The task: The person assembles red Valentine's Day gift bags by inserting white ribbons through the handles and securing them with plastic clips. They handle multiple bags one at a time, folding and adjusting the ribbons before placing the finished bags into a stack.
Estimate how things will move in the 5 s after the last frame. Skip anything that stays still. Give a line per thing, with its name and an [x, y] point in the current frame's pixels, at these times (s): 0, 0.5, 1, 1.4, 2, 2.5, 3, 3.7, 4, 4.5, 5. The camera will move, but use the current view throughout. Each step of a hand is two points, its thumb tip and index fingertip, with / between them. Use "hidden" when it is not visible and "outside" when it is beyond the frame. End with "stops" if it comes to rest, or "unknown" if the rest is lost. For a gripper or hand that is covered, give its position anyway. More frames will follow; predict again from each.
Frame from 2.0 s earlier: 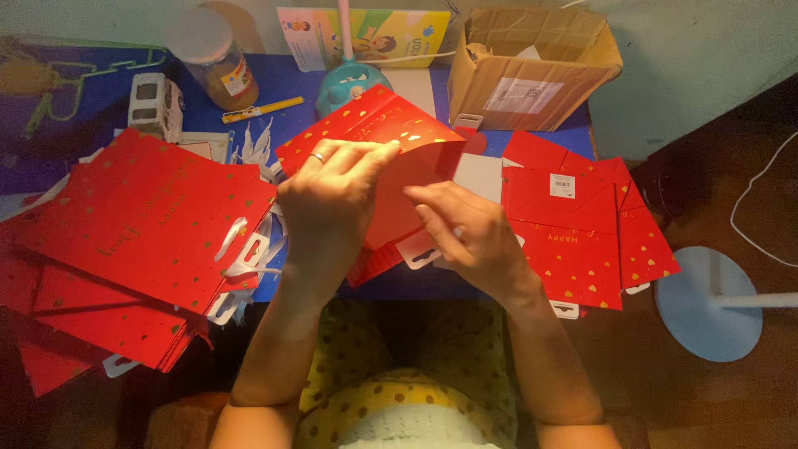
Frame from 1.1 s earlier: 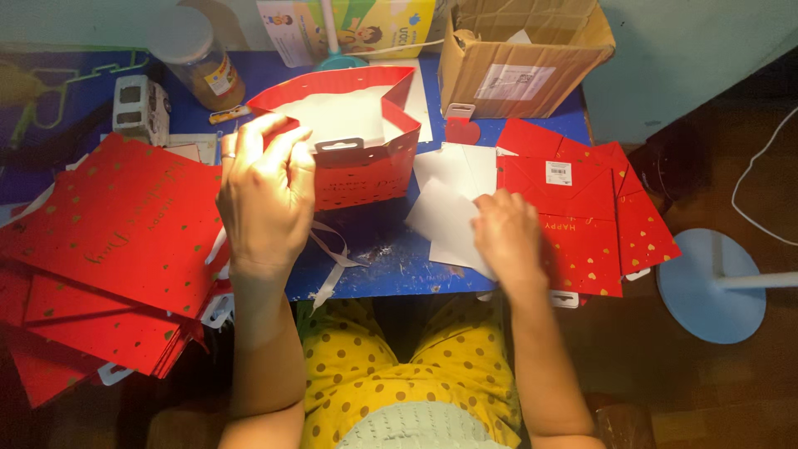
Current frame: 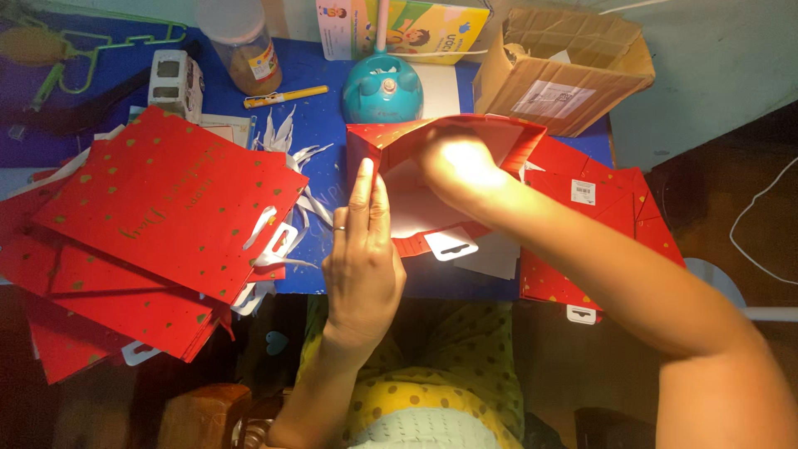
red Valentine's gift bag: [430, 181] [436, 183] [438, 190] [433, 182] [434, 172] [420, 143] [427, 216] stops
white ribbon: hidden hidden hidden hidden hidden hidden hidden [347, 213] [374, 215] [379, 209] [621, 315]
white ribbon: hidden hidden hidden hidden hidden hidden hidden [324, 200] [339, 194] [344, 200] [391, 201]
left hand: [378, 232]/[374, 172] [384, 248]/[378, 191] [396, 263]/[399, 211] [391, 211]/[365, 149] [413, 191]/[373, 111] [390, 161]/[380, 147] [356, 185]/[383, 177] [379, 238]/[373, 235] [407, 209]/[409, 207] [423, 219]/[422, 214] [419, 228]/[419, 223]
right hand: [426, 164]/[431, 165] [400, 161]/[405, 155] [400, 208]/[400, 193] [480, 242]/[477, 182] [446, 198]/[483, 128] [451, 179]/[453, 170] [490, 184]/[476, 173] [418, 227]/[406, 217] [410, 230]/[410, 206] [436, 218]/[425, 208] [740, 300]/[735, 279]

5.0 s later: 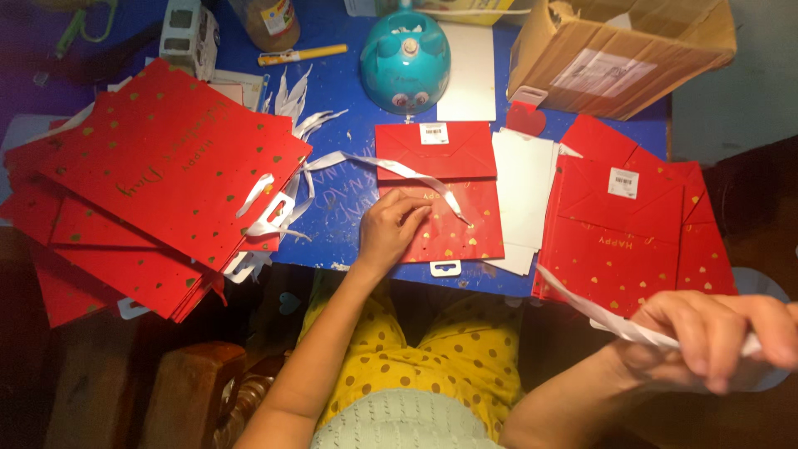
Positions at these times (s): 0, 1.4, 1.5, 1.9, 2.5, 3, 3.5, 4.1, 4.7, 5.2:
white ribbon: [642, 332] [417, 281] [421, 281] [431, 281] [443, 240] [415, 211] [422, 210] [423, 211] [428, 210] [453, 275]
left hand: [428, 209]/[429, 204] [431, 247]/[430, 239] [430, 244]/[432, 242] [441, 241]/[443, 235] [428, 227]/[434, 227] [377, 181]/[382, 184] [385, 176]/[391, 179] [401, 167]/[402, 174] [411, 172]/[408, 177] [479, 233]/[485, 225]
right hand: [796, 337]/[795, 312] [443, 240]/[451, 242] [444, 241]/[451, 243] [454, 252]/[458, 251] [450, 258]/[458, 235] [453, 265]/[458, 242] [454, 266]/[452, 240] [453, 266]/[452, 252] [454, 267]/[450, 255] [497, 258]/[530, 234]

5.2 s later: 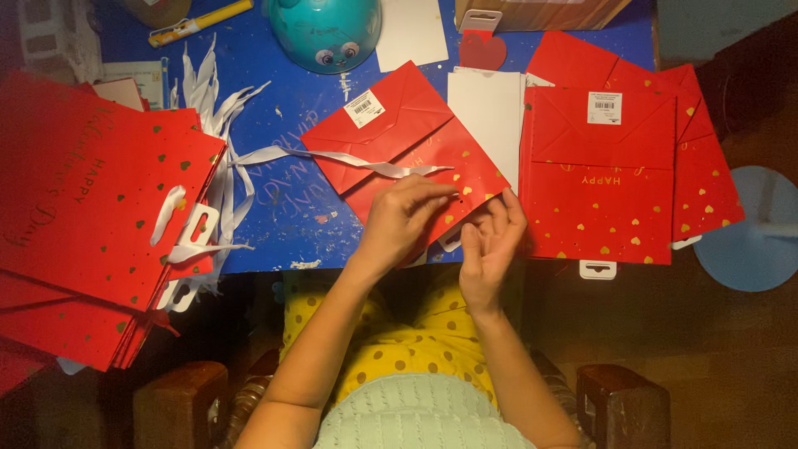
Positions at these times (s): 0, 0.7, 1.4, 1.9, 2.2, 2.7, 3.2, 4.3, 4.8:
red Valentine's gift bag: [407, 160] [397, 160] [389, 172] [389, 173] [388, 172] [394, 178] [396, 172] [394, 175] [483, 124]
white ribbon: [421, 253] [443, 244] [413, 215] [436, 220] [439, 219] [432, 219] [433, 226] [438, 219] hidden
white ribbon: [347, 158] [347, 158] [347, 158] [347, 158] [347, 158] [347, 158] [347, 158] [303, 196] [184, 374]
left hand: [442, 201]/[449, 191] [439, 218]/[435, 212] [407, 196]/[420, 192] [417, 204]/[426, 192] [426, 254]/[422, 221] [411, 234]/[403, 236] [419, 257]/[403, 258] [423, 201]/[419, 196] [349, 283]/[325, 296]
right hand: [468, 225]/[502, 191] [460, 215]/[459, 207] [460, 211]/[454, 217] [526, 210]/[518, 202] [525, 219]/[513, 211] [413, 265]/[412, 265] [446, 233]/[441, 217] [452, 210]/[447, 230] [478, 234]/[475, 220]

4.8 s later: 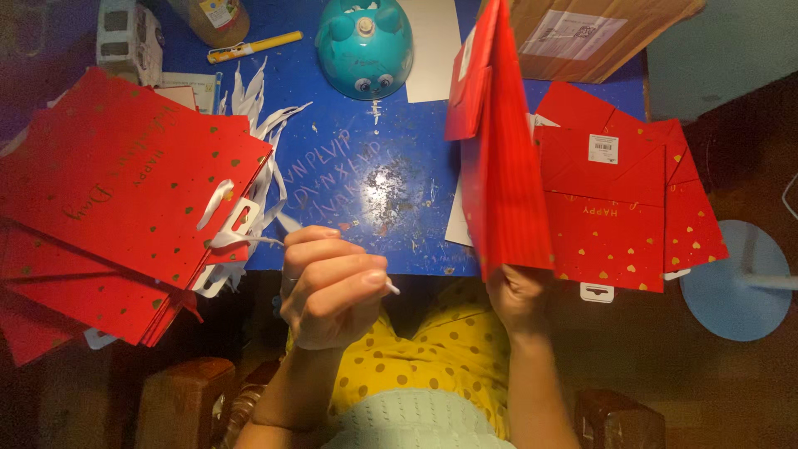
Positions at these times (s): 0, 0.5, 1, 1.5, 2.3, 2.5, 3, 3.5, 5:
red Valentine's gift bag: [501, 150] [421, 166] [421, 164] [418, 164] [417, 169] [418, 169] [416, 168] [416, 168] [401, 168]
white ribbon: [337, 256] [348, 261] [349, 254] [357, 267] [416, 215] [430, 209] [444, 191] [441, 213] [434, 220]
left hand: [390, 264]/[373, 270] [431, 199]/[429, 195] [448, 199]/[448, 195] [460, 205]/[455, 201] [448, 184]/[454, 176] [447, 194]/[453, 179] [400, 186]/[397, 179] [379, 239]/[374, 235] [399, 234]/[410, 240]
right hand: [491, 246]/[490, 233] [484, 238]/[478, 224] [468, 212]/[468, 191] [482, 221]/[470, 201] [501, 198]/[499, 198] [526, 202]/[518, 198] [533, 205]/[523, 201] [532, 211]/[522, 196] [395, 275]/[406, 246]

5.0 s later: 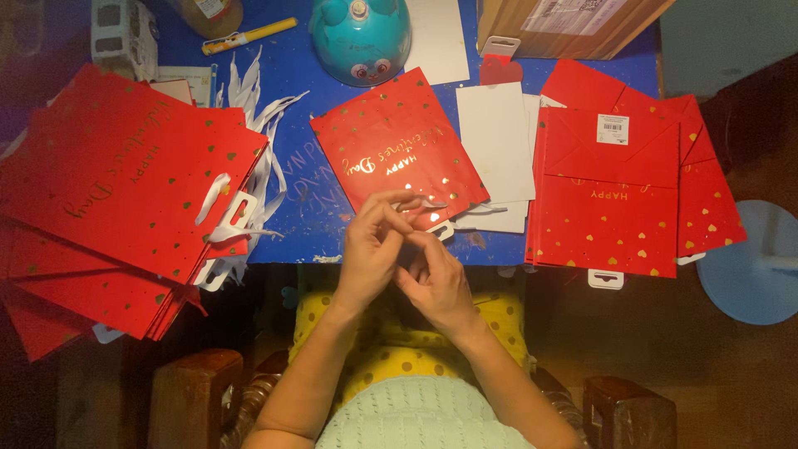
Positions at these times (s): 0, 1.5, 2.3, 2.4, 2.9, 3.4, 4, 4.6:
red Valentine's gift bag: [399, 156] [395, 159] [383, 160] [383, 160] [384, 160] [376, 158] [383, 163] [390, 163]
white ribbon: [430, 210] [408, 240] [416, 192] [393, 196] [388, 195] [363, 192] [366, 198] [394, 196]
left hand: [399, 224]/[410, 230] [392, 213]/[398, 189] [371, 276]/[381, 249] [367, 269]/[376, 242] [371, 261]/[378, 236] [366, 246]/[368, 231] [351, 228]/[337, 204] [361, 249]/[348, 210]
right hand: [397, 266]/[407, 236] [408, 300]/[396, 298] [396, 210]/[394, 206] [393, 216]/[390, 214] [392, 216]/[393, 214] [374, 214]/[374, 208] [365, 224]/[365, 213] [411, 232]/[391, 206]

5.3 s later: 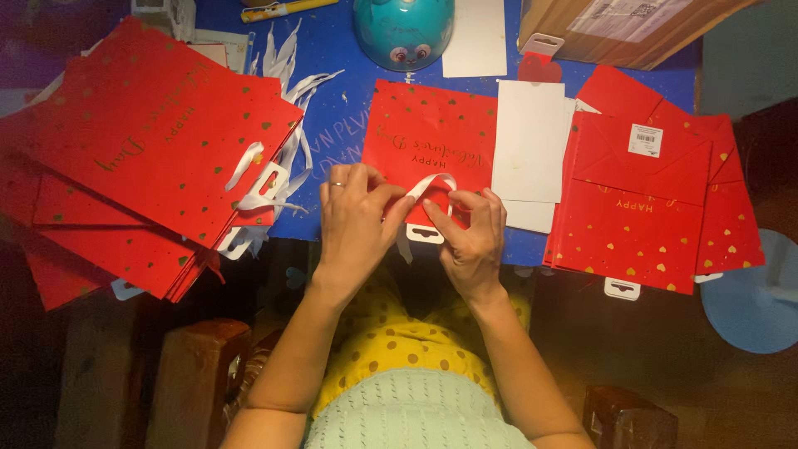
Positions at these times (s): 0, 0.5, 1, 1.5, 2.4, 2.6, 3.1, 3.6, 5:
red Valentine's gift bag: [429, 156] [428, 149] [429, 148] [426, 159] [439, 177] [448, 171] [479, 152] [475, 161] [464, 141]
white ribbon: [430, 182] [434, 169] [419, 199] [417, 217] [449, 150] [482, 198] hidden hidden [503, 156]
left hand: [407, 202]/[399, 193] [414, 219]/[407, 224] [431, 239]/[426, 245] [438, 248]/[435, 251] [411, 187]/[407, 164] [414, 154]/[421, 129] [417, 151]/[432, 112] [409, 144]/[417, 97] [473, 235]/[481, 215]
right hand: [450, 228]/[429, 203] [445, 221]/[436, 191] [443, 216]/[435, 186] [463, 217]/[450, 184] [486, 174]/[477, 145] [503, 159]/[508, 126] [457, 199]/[475, 154] [444, 248]/[432, 197] [503, 193]/[552, 141]

